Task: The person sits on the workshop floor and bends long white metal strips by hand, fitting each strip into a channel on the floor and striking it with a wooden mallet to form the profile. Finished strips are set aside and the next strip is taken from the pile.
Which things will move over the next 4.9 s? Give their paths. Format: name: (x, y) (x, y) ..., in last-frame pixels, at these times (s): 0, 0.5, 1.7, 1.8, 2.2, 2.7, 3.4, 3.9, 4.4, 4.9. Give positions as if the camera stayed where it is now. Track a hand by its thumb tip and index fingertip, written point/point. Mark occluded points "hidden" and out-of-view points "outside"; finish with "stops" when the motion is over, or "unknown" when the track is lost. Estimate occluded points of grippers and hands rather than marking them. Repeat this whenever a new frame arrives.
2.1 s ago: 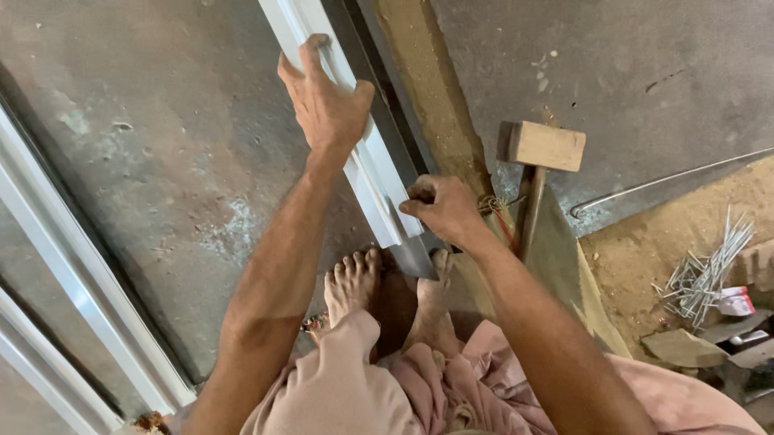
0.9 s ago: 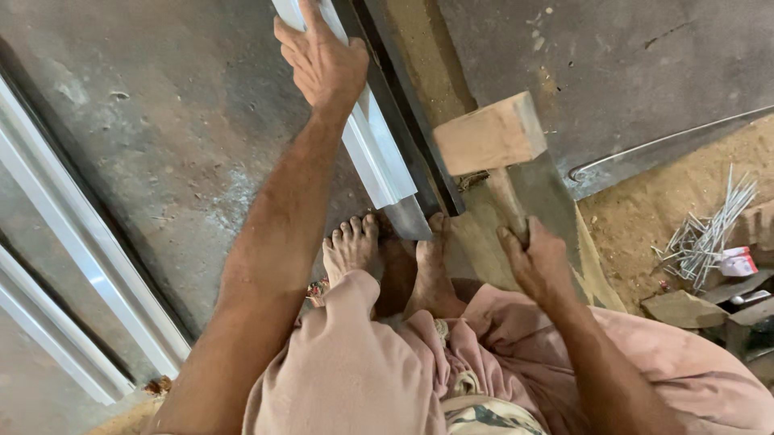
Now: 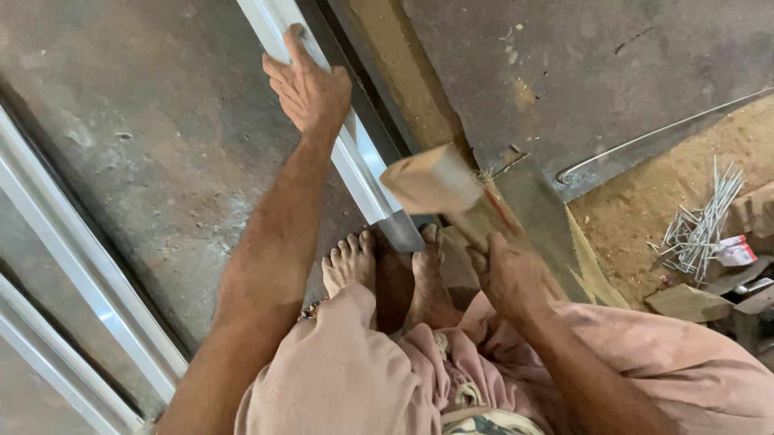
wooden mallet: (445, 193) (432, 154) outside outside outside outside outside outside outside outside
long white ribbed metal strip: (324, 97) (326, 108) (321, 62) (323, 59) (318, 56) (319, 60) (319, 63) (317, 59) (315, 58) (314, 47)
left hand: (331, 76)/(291, 24) (356, 115)/(316, 69) (286, 6)/(285, 21) (289, 12)/(291, 26) (290, 14)/(294, 20) (286, 15)/(289, 26) (286, 12)/(291, 22) (282, 8)/(288, 20) (285, 6)/(286, 19) outside
right hand: (478, 242)/(499, 237) (458, 209)/(480, 209) outside outside outside outside outside outside (370, 5)/(381, 22) (436, 95)/(444, 110)

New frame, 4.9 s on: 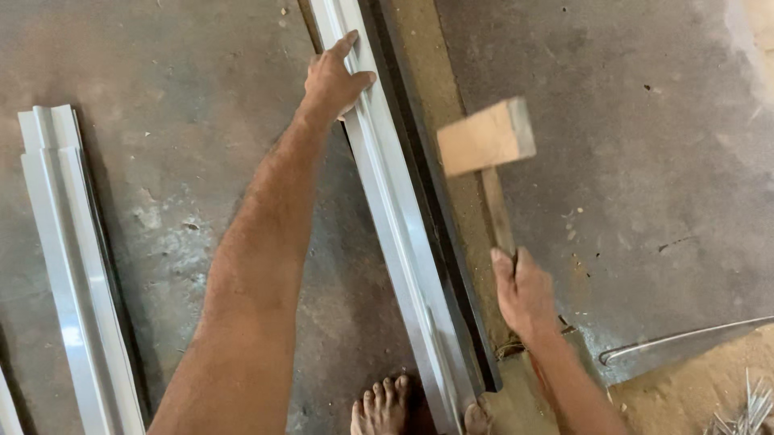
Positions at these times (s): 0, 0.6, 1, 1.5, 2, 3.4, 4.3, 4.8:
wooden mallet: (487, 155) (437, 138) (492, 116) (489, 184) (546, 189) (562, 385) (584, 383) (571, 339)
long white ribbed metal strip: (393, 181) (389, 184) (387, 190) (384, 195) (385, 203) (394, 246) (397, 260) (380, 242)
left hand: (371, 80)/(349, 30) (374, 83)/(355, 31) (381, 101)/(359, 43) (388, 142)/(362, 87) (397, 174)/(368, 117) (422, 256)/(397, 200) (425, 283)/(395, 225) (402, 265)/(365, 231)
right hand: (502, 260)/(505, 271) (484, 228)/(482, 233) (490, 246)/(492, 253) (486, 287)/(501, 292) (514, 321)/(523, 318) outside/(544, 422) outside (544, 397)/(565, 383)

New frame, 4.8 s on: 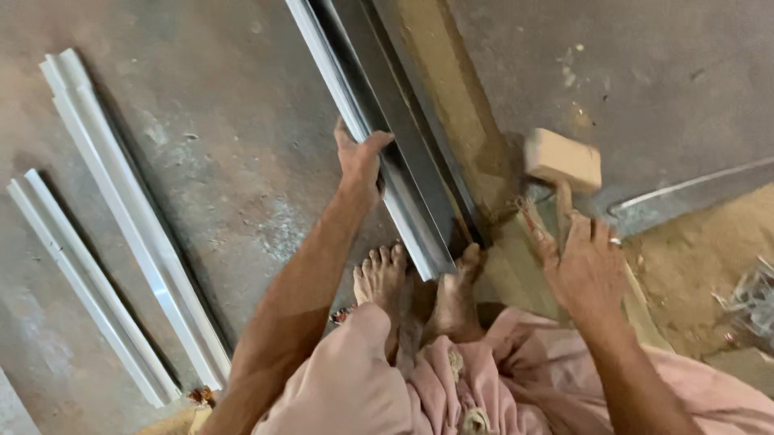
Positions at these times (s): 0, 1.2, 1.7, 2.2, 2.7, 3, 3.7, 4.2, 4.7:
wooden mallet: (562, 173) (575, 166) (575, 166) (578, 169) (557, 176) (532, 256) (596, 282) (476, 176) (525, 129)
long white ribbed metal strip: (363, 121) outside (348, 72) (363, 98) (375, 111) (378, 122) (367, 103) (381, 130) (368, 97)
left hand: (386, 138)/(351, 115) outside (414, 125)/(323, 66) (373, 63)/(308, 15) (378, 70)/(321, 35) (379, 68)/(332, 35) (375, 70)/(317, 16) (400, 124)/(353, 70) (348, 52)/(353, 56)
right hand: (539, 238)/(566, 225) (455, 204)/(471, 184) (430, 196)/(432, 200) (526, 219)/(561, 216) (546, 258)/(557, 261) (516, 270)/(526, 258) (517, 264)/(527, 254) (506, 238)/(534, 237) (529, 213)/(540, 204)

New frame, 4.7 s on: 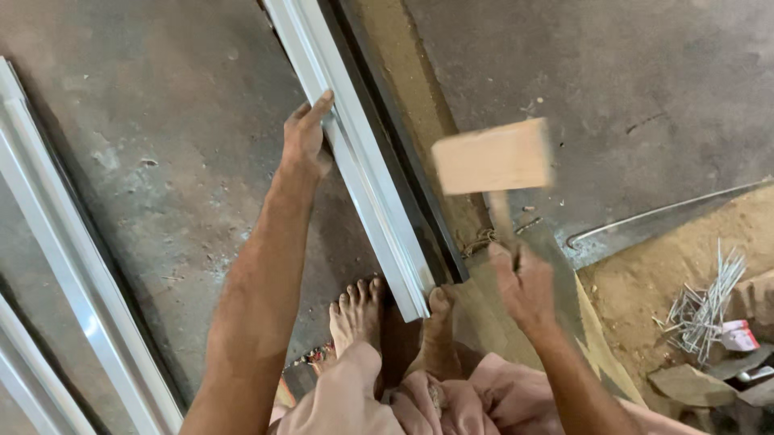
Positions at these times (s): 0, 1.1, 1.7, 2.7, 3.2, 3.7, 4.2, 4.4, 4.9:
wooden mallet: (495, 173) outside outside outside outside outside outside outside outside
long white ribbed metal strip: (345, 133) (349, 109) (338, 104) (343, 109) (345, 113) (345, 115) (341, 113) stops
left hand: (328, 90)/(329, 92) (330, 78)/(341, 84) (326, 78)/(337, 85) (323, 76)/(331, 83) stops
right hand: (499, 248)/(506, 239) outside outside outside outside (387, 17)/(400, 39) (407, 24)/(410, 38) (412, 58)/(417, 77) (421, 114)/(436, 124)

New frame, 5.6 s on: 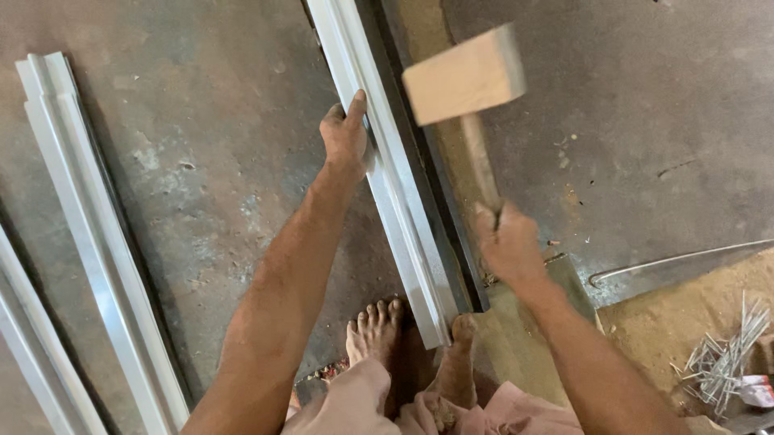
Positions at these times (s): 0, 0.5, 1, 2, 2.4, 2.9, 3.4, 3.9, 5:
wooden mallet: (467, 97) (656, 159) (499, 195) (509, 320) (552, 234) stops
long white ribbed metal strip: (375, 143) (399, 175) (413, 183) (473, 238) (401, 257) outside outside outside outside
long white ribbed metal strip: (103, 260) (103, 260) (103, 260) (103, 260) (103, 260) (103, 260) (103, 260) (103, 260) (112, 245)
left hand: (361, 90)/(366, 99) (361, 90)/(365, 104) (367, 100)/(362, 111) (409, 167)/(363, 165) (354, 182)/(303, 143) outside outside outside (203, 375)/(134, 356)
right hand: (488, 206)/(495, 210) (527, 251)/(519, 271) (505, 306)/(517, 304) (529, 385)/(543, 382) (600, 311)/(616, 287) (331, 339)/(318, 308) outside outside outside

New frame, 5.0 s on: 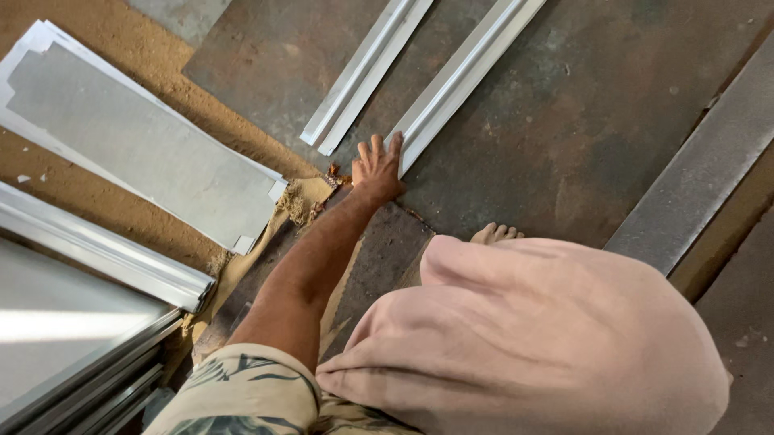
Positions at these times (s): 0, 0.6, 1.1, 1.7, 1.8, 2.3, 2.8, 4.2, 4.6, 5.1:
wooden mallet: (714, 384) (714, 384) (714, 384) (714, 384) (714, 384) (714, 384) (714, 384) (682, 355) (698, 358) (675, 363)
long white ribbed metal strip: (472, 66) (479, 65) outside outside outside (696, 184) (631, 210) (615, 217) (616, 223) (622, 203)
left hand: (398, 187)/(395, 129) (440, 149)/(421, 129) outside/(765, 75) outside outside (713, 229)/(769, 184) (664, 234)/(697, 196) (661, 230)/(692, 193) (654, 246)/(684, 208) (670, 199)/(643, 184)
right hand: (466, 367)/(417, 316) (708, 384)/(697, 356) outside (744, 274)/(746, 276) (706, 274)/(713, 276) (630, 299)/(630, 302) (634, 322)/(624, 324) (610, 406)/(621, 418) (623, 401)/(631, 420) (628, 419)/(629, 429)

